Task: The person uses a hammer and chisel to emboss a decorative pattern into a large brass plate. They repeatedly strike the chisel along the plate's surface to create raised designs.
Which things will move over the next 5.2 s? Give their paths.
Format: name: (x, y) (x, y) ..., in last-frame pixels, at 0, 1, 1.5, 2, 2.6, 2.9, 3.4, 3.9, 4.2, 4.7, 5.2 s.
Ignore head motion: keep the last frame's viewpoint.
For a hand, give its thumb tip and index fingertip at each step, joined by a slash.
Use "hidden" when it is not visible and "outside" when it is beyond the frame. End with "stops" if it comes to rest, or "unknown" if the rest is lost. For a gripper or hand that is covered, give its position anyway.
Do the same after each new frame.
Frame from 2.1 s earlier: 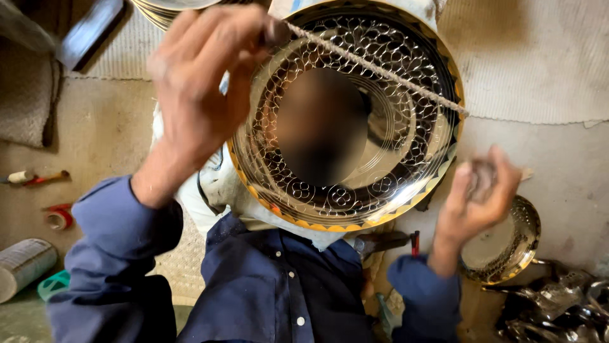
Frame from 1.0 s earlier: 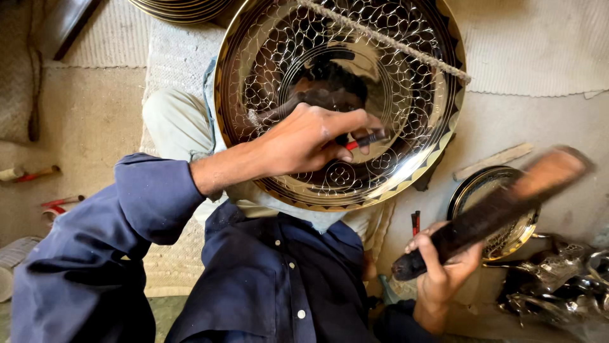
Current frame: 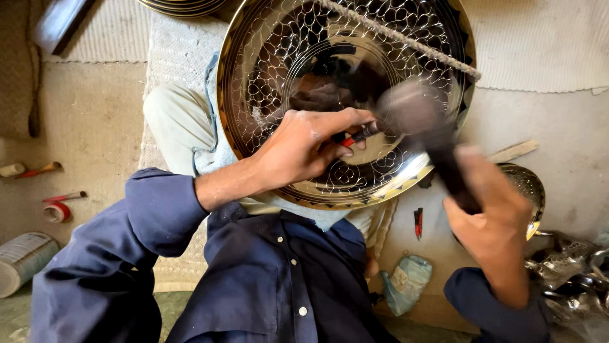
small metal chisel with red band: (359, 135) (367, 196) (370, 187) (377, 171) (375, 166) (363, 144) (339, 128) (370, 162) (372, 183) (369, 184) (368, 165)
dark wooden mallet stick: (430, 143) (450, 253) (417, 223) (435, 214) (450, 201) (432, 164) (422, 130) (433, 187) (421, 219) (401, 216) (446, 206)
left hand: (343, 148)/(373, 114) (349, 189)/(392, 204) (349, 177)/(395, 192) (348, 165)/(403, 161) (341, 163)/(399, 157) (336, 152)/(375, 127) (326, 145)/(344, 106) (336, 162)/(387, 147) (338, 177)/(397, 177) (341, 174)/(393, 180) (334, 160)/(392, 153)
right hand: (450, 192)/(471, 150) (394, 233)/(445, 244) (390, 231)/(436, 231) (396, 227)/(452, 224) (417, 224)/(451, 206) (433, 209)/(466, 170) (440, 188)/(454, 141) (421, 222)/(457, 194) (394, 234)/(428, 219) (388, 232)/(430, 233) (417, 224)/(478, 214)

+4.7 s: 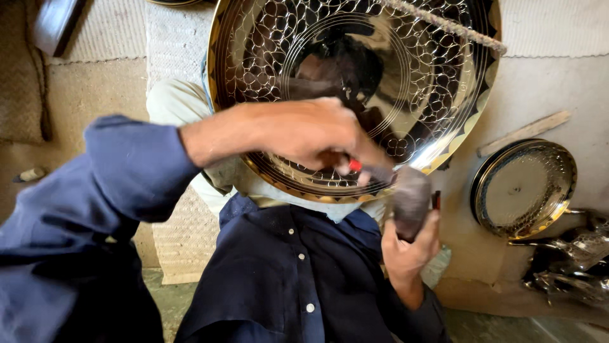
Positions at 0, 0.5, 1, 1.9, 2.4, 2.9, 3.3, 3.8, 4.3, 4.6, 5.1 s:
small metal chisel with red band: (371, 171) (368, 150) (337, 116) (367, 154) (362, 172) (366, 144) (363, 146) (348, 122) (322, 113) (349, 128) (341, 116)
dark wooden mallet stick: (410, 203) (457, 191) (427, 123) (423, 182) (420, 204) (429, 209) (507, 225) (430, 139) (404, 116) (446, 137) (441, 164)
left hand: (342, 161)/(396, 165) (333, 147)/(394, 136) (320, 131)/(342, 93) (330, 156)/(388, 144) (334, 168)/(389, 170) (341, 151)/(390, 138) (327, 144)/(386, 133) (320, 135)/(356, 105) (313, 128)/(328, 89) (324, 143)/(357, 111) (326, 140)/(352, 102)
right hand: (397, 219)/(441, 219) (427, 211)/(493, 198) (448, 173)/(470, 124) (416, 217)/(474, 185) (402, 222)/(452, 210) (397, 220)/(441, 210) (432, 216)/(513, 210) (436, 187)/(461, 146) (449, 157)/(452, 104) (443, 193)/(472, 144) (434, 201)/(472, 169)

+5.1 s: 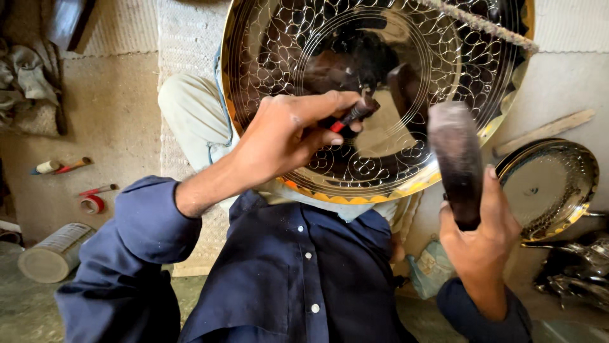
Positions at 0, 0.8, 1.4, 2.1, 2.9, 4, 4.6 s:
small metal chisel with red band: (352, 115) (340, 115) (338, 122) (372, 167) (370, 176) (339, 113) (332, 115)
dark wooden mallet stick: (458, 164) (451, 113) (459, 117) (458, 202) (436, 215) (445, 203) (548, 172)
left hand: (335, 140)/(364, 101) (324, 132)/(346, 93) (330, 137)/(345, 100) (348, 173)/(397, 161) (348, 176)/(397, 175) (336, 137)/(352, 96) (327, 138)/(334, 92)
right hand: (449, 202)/(492, 171) (463, 172)/(466, 111) (482, 168)/(519, 127) (411, 228)/(465, 205) (392, 214)/(443, 209) (407, 214)/(457, 207) (477, 184)/(514, 164)

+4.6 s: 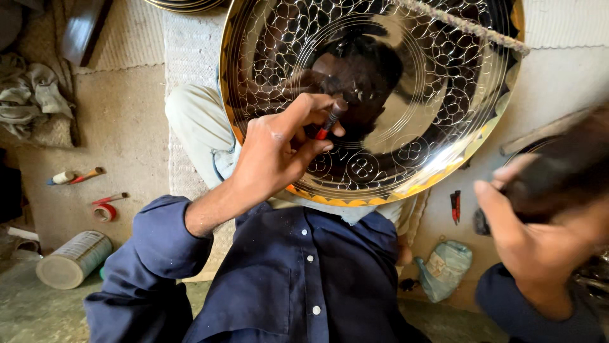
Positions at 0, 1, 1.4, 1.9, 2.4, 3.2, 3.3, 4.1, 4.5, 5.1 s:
small metal chisel with red band: (329, 122) (365, 168) (359, 194) (366, 193) (327, 126) (329, 134) (333, 130) (364, 181) (370, 186) (364, 183)
dark wooden mallet stick: (550, 173) (424, 190) (399, 217) (443, 247) (433, 205) (412, 129) (428, 134) (418, 201) (448, 221) (409, 214)
left hand: (326, 144)/(330, 100) (339, 172)/(385, 155) (339, 195)/(386, 195) (340, 191)/(389, 194) (328, 150)/(339, 111) (324, 154)/(329, 112) (325, 157)/(333, 114) (343, 186)/(385, 173) (348, 190)/(394, 183) (341, 191)/(385, 174)
right hand: (478, 186)/(514, 166) (429, 231)/(476, 195) (391, 239)/(432, 231) (401, 240)/(465, 241) (414, 232)/(452, 213) (470, 191)/(458, 119) (469, 191)/(466, 115) (424, 238)/(464, 202) (399, 250)/(464, 225) (411, 246)/(458, 223)

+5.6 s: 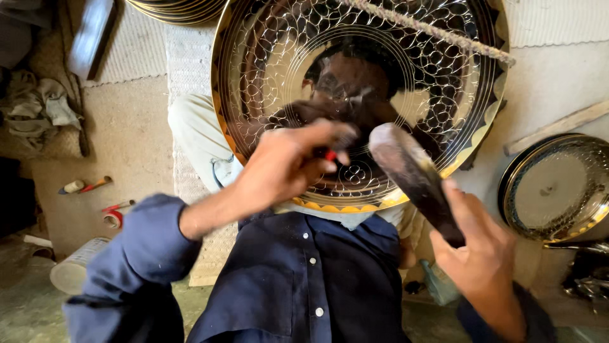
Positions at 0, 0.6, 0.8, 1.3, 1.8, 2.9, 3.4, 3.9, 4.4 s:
small metal chisel with red band: (340, 146) (326, 145) (344, 155) (366, 192) (364, 201) (368, 194) (361, 171) (333, 141) (312, 138)
dark wooden mallet stick: (417, 183) (409, 146) (418, 165) (470, 228) (483, 274) (448, 240) (421, 189) (413, 148) (436, 102)
left hand: (323, 165)/(348, 132) (325, 167)/(328, 129) (336, 173)/(354, 139) (340, 197)/(382, 185) (340, 204)/(384, 207) (344, 194)/(388, 193) (335, 176)/(373, 159) (322, 159)/(336, 121) (325, 158)/(310, 123)
right hand: (438, 226)/(454, 181) (459, 194)/(456, 140) (454, 212)/(458, 151) (415, 249)/(461, 225) (414, 253)/(477, 258) (406, 249)/(441, 234) (435, 235)/(459, 194) (462, 200)/(455, 138) (491, 165)/(485, 107)

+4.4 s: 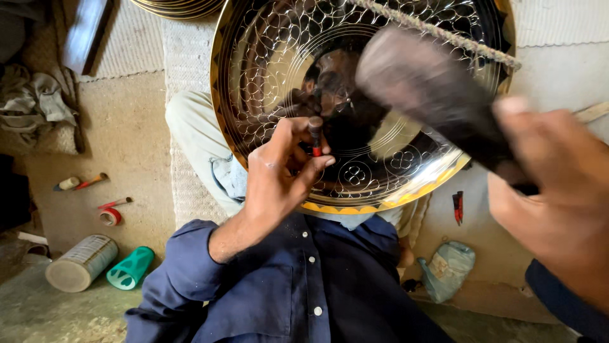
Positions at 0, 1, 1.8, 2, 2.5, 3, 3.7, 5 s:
small metal chisel with red band: (316, 138) (358, 149) (377, 190) (380, 186) (363, 150) (330, 134) (311, 142) (374, 188)
dark wooden mallet stick: (445, 105) (436, 173) (497, 264) (479, 229) (444, 159) (418, 126) (405, 120) (461, 245)
left hand: (329, 159)/(315, 123) (347, 162)/(375, 133) (356, 189)/(399, 191) (354, 185)/(400, 185) (334, 160)/(371, 133) (325, 149)/(335, 112) (326, 147)/(312, 115) (352, 189)/(398, 189)
right hand: (499, 170)/(496, 113) (457, 217)/(478, 162) (433, 241)/(471, 241) (429, 230)/(468, 220) (470, 208)/(486, 161) (476, 179)/(454, 104) (467, 176)/(436, 94) (411, 232)/(423, 234)

